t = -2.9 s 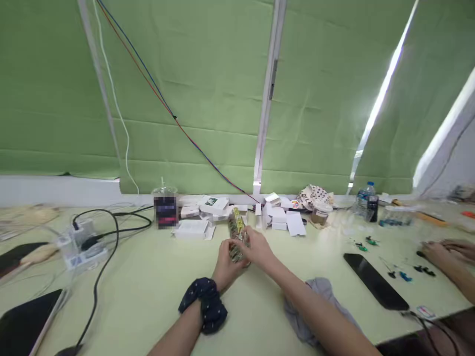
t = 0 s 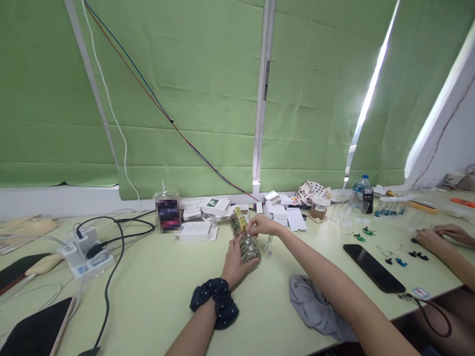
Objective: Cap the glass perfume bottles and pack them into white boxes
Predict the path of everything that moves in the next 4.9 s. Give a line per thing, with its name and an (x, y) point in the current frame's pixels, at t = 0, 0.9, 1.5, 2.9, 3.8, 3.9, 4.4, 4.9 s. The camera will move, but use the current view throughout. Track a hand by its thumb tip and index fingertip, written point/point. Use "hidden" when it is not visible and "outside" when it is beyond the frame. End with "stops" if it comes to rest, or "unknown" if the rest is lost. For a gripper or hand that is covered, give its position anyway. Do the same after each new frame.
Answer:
left hand: (256, 258)/(245, 236) (239, 235)/(239, 230) (241, 233)/(239, 231) (237, 233)/(236, 227) (235, 232)/(236, 227) (235, 232)/(236, 227) (235, 233)/(236, 228) (233, 230)/(232, 225)
right hand: (251, 233)/(247, 234) (262, 244)/(255, 234) (243, 235)/(239, 229) (254, 236)/(255, 234) (241, 231)/(236, 219) (243, 230)/(238, 224) (245, 222)/(242, 223) (251, 228)/(253, 226)

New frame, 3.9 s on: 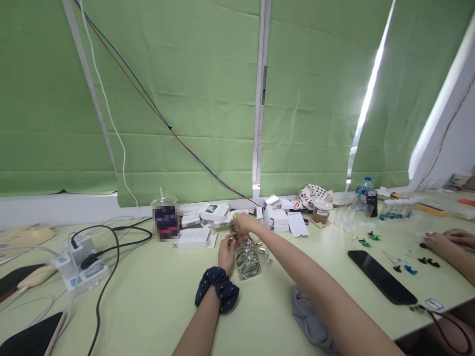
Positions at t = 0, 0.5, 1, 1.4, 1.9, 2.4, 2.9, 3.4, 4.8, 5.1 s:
small gold spray cap: hidden hidden hidden hidden hidden (238, 219) (240, 223) (254, 234) hidden hidden
right hand: (243, 237)/(238, 230) (245, 229)/(242, 229) (252, 234)/(254, 232) (240, 223)/(240, 222) (238, 233)/(234, 227) (236, 235)/(235, 228) (242, 227)/(239, 226) (258, 245)/(256, 242) (241, 223)/(242, 221) (240, 220)/(241, 218)

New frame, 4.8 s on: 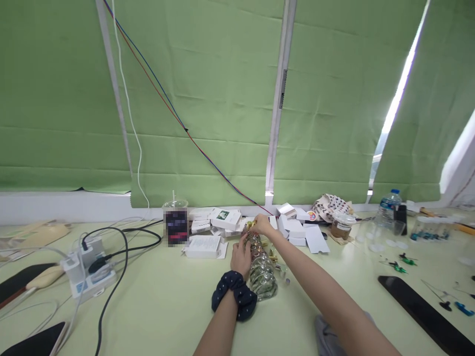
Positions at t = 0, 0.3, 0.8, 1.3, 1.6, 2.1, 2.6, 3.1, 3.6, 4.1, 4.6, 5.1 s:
row of glass perfume bottles: (260, 268) (261, 267) (261, 267) (260, 269) (260, 269) (259, 266) (259, 266) (259, 266) (260, 265) (260, 264) (260, 261) (260, 258)
small gold spray cap: (252, 224) (255, 219) (270, 247) hidden hidden hidden hidden hidden hidden hidden hidden hidden
small gold spray cap: hidden hidden hidden hidden hidden hidden (250, 223) (267, 232) (275, 248) hidden hidden hidden
right hand: (254, 232)/(255, 229) (253, 228)/(254, 226) (272, 248)/(269, 247) (247, 227)/(249, 222) (245, 234)/(244, 223) (247, 232)/(243, 222) (251, 227)/(247, 224) (269, 236)/(266, 236) (279, 255)/(274, 249) (271, 274)/(271, 250) (266, 280)/(269, 255) (265, 278)/(268, 252)

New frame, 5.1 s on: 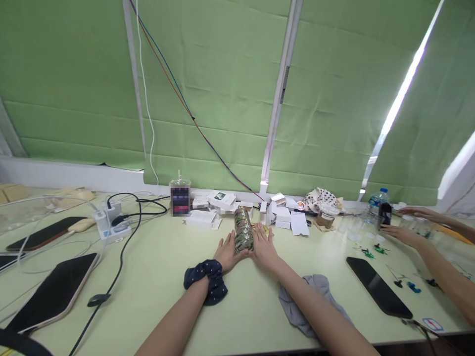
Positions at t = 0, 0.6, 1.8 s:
left hand: (247, 250)/(236, 231) (246, 246)/(238, 227) (236, 278)/(231, 256)
right hand: (246, 247)/(252, 229) (245, 244)/(250, 226) (245, 284)/(245, 264)

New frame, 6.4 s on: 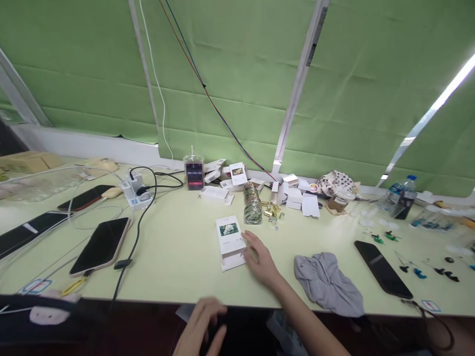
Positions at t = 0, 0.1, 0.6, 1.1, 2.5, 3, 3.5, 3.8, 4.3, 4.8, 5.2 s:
right hand: (248, 252)/(242, 235) (247, 253)/(239, 237) (244, 258)/(237, 250) (245, 279)/(243, 260) (243, 267)/(240, 263) (241, 267)/(241, 265) (240, 268)/(241, 260) (242, 268)/(242, 261) (243, 266)/(242, 265) (242, 269)/(240, 259) (235, 275)/(238, 266)

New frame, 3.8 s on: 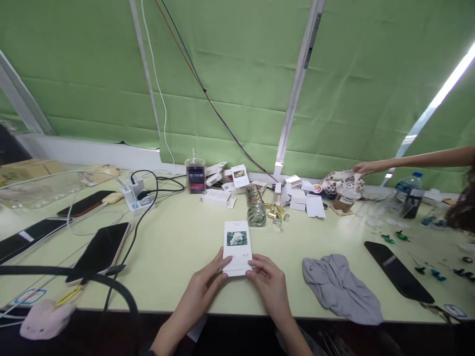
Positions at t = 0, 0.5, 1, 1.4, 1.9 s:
left hand: (226, 274)/(232, 257) (223, 274)/(230, 259) (226, 280)/(229, 261) (224, 279)/(227, 264) (224, 270)/(216, 265)
right hand: (248, 271)/(248, 264) (249, 270)/(248, 268) (248, 272)/(245, 262) (241, 279)/(244, 269) (248, 275)/(240, 273)

